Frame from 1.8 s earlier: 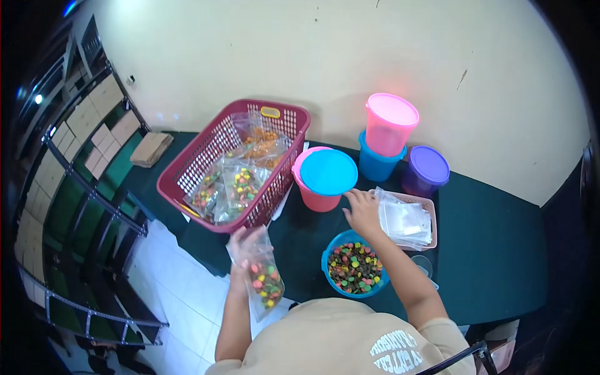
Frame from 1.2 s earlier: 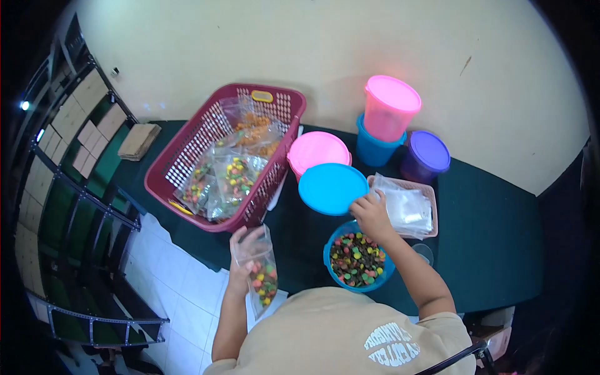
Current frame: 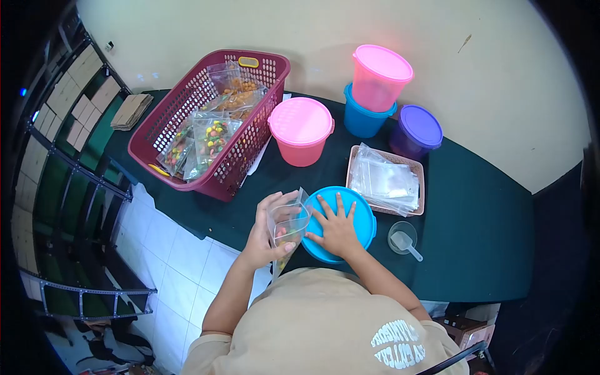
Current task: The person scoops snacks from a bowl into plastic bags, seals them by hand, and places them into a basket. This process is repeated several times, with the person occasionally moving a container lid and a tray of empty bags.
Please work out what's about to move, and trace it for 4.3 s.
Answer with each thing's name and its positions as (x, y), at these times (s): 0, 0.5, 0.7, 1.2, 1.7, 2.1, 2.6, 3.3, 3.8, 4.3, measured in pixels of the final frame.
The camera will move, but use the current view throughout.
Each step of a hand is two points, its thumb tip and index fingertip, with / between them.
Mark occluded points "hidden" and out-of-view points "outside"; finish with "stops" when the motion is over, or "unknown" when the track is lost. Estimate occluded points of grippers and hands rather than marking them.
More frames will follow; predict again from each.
clear zip bag of colorful snacks: (286, 230) (311, 247) (326, 242) (318, 249) (327, 253) (322, 258) (323, 265) (326, 264) (316, 254) (319, 221)
left hand: (294, 246)/(279, 191) (312, 259)/(317, 213) (316, 247)/(311, 232) (305, 248)/(305, 245) (307, 263)/(306, 255) (313, 271)/(313, 268) (327, 282)/(325, 277) (330, 278)/(324, 280) (307, 276)/(302, 273) (330, 279)/(317, 251)
right hand: (307, 235)/(312, 207) (328, 249)/(328, 230) (352, 239)/(358, 234) (355, 246)/(354, 237) (361, 263)/(360, 260) (346, 274)/(348, 265) (335, 285)/(336, 272) (332, 275)/(335, 267) (353, 261)/(355, 255) (326, 261)/(327, 251)

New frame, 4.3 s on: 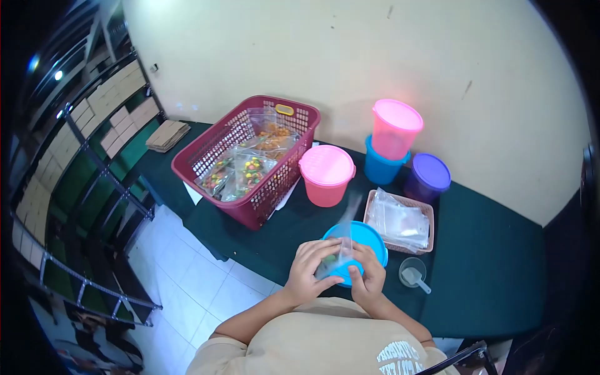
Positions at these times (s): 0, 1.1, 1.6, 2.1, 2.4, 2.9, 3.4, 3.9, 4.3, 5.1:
clear zip bag of colorful snacks: (338, 246) (334, 268) (316, 242) (352, 193) (280, 146) stops
clear zip bag: hidden hidden hidden hidden hidden hidden hidden (401, 217) (403, 215) (363, 242)
left hand: (347, 275)/(338, 254) (309, 252)/(306, 253) (263, 212)/(267, 215) (234, 192)/(247, 184) (239, 144)/(247, 140) (230, 154)/(231, 144) (307, 222)/(313, 222) (319, 245)/(324, 243) (336, 247)/(342, 242) (350, 242)/(353, 243)
right hand: (345, 265)/(346, 254) (347, 265)/(353, 262) (304, 270)/(308, 252) (334, 197)/(334, 195) (257, 150)/(272, 142) (321, 210)/(331, 201) (387, 238)/(394, 229) (385, 234)/(388, 232) (419, 221)/(417, 223) (418, 254)/(418, 253)

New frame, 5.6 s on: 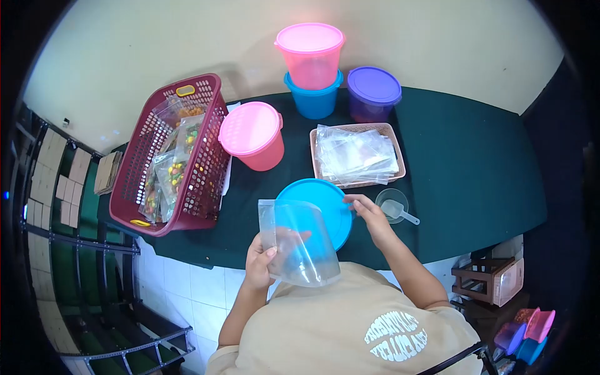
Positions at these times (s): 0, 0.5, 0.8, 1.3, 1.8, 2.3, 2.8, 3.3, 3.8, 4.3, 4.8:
round blue lid: (312, 217) (312, 217) (312, 217) (312, 217) (312, 217) (312, 217) (312, 217) (308, 219) (255, 129) (248, 125) (248, 125)
clear zip bag: (300, 242) (295, 242) (317, 235) (295, 250) (294, 239) (290, 256) (272, 259) (234, 254) (212, 260) (229, 249) (256, 234)
left hand: (271, 252)/(285, 232) (253, 257)/(266, 232) (262, 239)/(241, 224) (314, 260)/(310, 255) (288, 261)/(283, 260) (324, 279)/(300, 237) (308, 274)/(278, 245) (268, 265)/(222, 239) (244, 274)/(197, 249) (249, 259)/(219, 235) (277, 249)/(259, 217)
right hand: (353, 204)/(345, 197) (350, 231)/(339, 236) (352, 242)/(350, 244) (315, 263)/(321, 262) (328, 242)/(335, 239) (315, 250)/(307, 244) (316, 257)/(311, 244) (330, 256)/(328, 251) (261, 155)/(261, 151) (334, 163)/(337, 149) (398, 222)/(410, 217)

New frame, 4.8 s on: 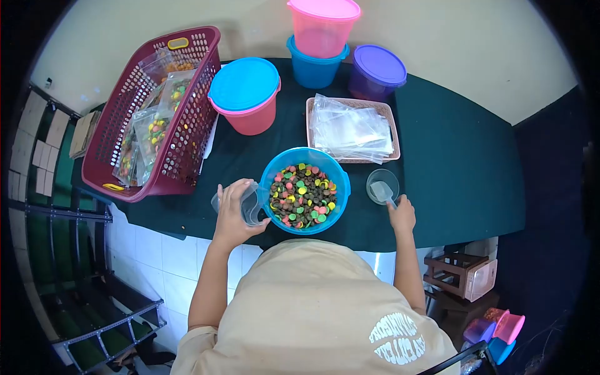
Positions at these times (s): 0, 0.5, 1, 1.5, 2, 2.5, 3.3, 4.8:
small clear plastic scoop: (383, 193) (375, 176) (328, 198) (332, 198) (323, 192) (329, 195) (324, 211) (312, 218)
clear zip bag: (244, 203) (244, 214) (251, 209) (284, 206) (267, 209) (252, 224) (263, 225) (298, 243)
blue tub of colorful snacks: (304, 191) (304, 191) (314, 190) (330, 190) (320, 193) (292, 191) stops
left hand: (266, 221)/(250, 184) (256, 224)/(238, 177) (265, 224)/(254, 170) (298, 236)/(293, 168) (287, 236)/(271, 173) (276, 246)/(254, 192) (299, 250)/(300, 195) (310, 259)/(292, 191)
right hand: (388, 204)/(400, 201) (398, 180)/(399, 182) (338, 203)/(340, 196) (343, 209)/(343, 202) (337, 193)/(339, 201) (345, 196)/(345, 198) (341, 205)/(349, 206) (319, 232)/(320, 221)

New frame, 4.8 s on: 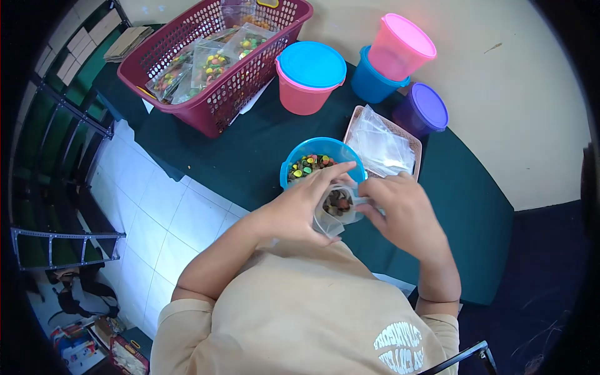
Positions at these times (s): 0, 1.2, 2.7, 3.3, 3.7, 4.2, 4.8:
small clear plastic scoop: (339, 202) (338, 196) (356, 201) (338, 205) (330, 202) (334, 189) (347, 189)
clear zip bag: (330, 214) (336, 194) (297, 198) (295, 194) (295, 195) (290, 196) (256, 197)
blue tub of colorful snacks: (321, 171) (321, 171) (344, 182) (343, 186) (343, 194) (340, 188) (316, 177)
left hand: (331, 235)/(350, 163) (332, 224)/(358, 136) (311, 206)/(308, 154) (312, 199)/(307, 150) (312, 204)/(308, 153) (303, 200)/(297, 154) (276, 199)/(267, 159)
right hand: (359, 208)/(368, 196) (359, 208)/(366, 191) (371, 211)/(373, 210) (364, 219)/(366, 218) (359, 215)/(359, 215) (361, 205)/(360, 203) (381, 201)/(380, 200)

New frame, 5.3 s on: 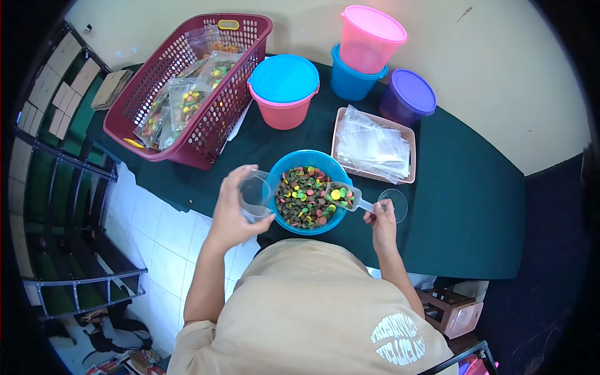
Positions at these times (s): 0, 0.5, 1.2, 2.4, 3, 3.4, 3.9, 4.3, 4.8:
round blue lid: (284, 78) (284, 78) (284, 78) (284, 78) (283, 76) (288, 130) (317, 186) (307, 190) (333, 186)
small clear plastic scoop: (346, 197) (340, 207) (316, 213) (391, 211) stops
clear zip bag: (255, 199) (279, 210) (284, 215) (215, 210) (184, 221) (180, 192) (214, 193) (225, 204) (313, 201)
left hand: (270, 217)/(250, 169) (301, 235)/(294, 182) (311, 240)/(303, 189) (166, 191)/(180, 152) (149, 206)/(158, 177) (151, 176)/(164, 146) (193, 185)/(205, 137) (209, 205)/(209, 142) (290, 206)/(289, 156)
right hand: (378, 203)/(376, 205) (384, 204)/(382, 208) (346, 224)/(350, 220) (403, 210)/(412, 204) (284, 105)/(284, 99) (305, 177)/(303, 173) (320, 233)/(320, 229) (313, 237)/(313, 231) (323, 210)/(332, 188)

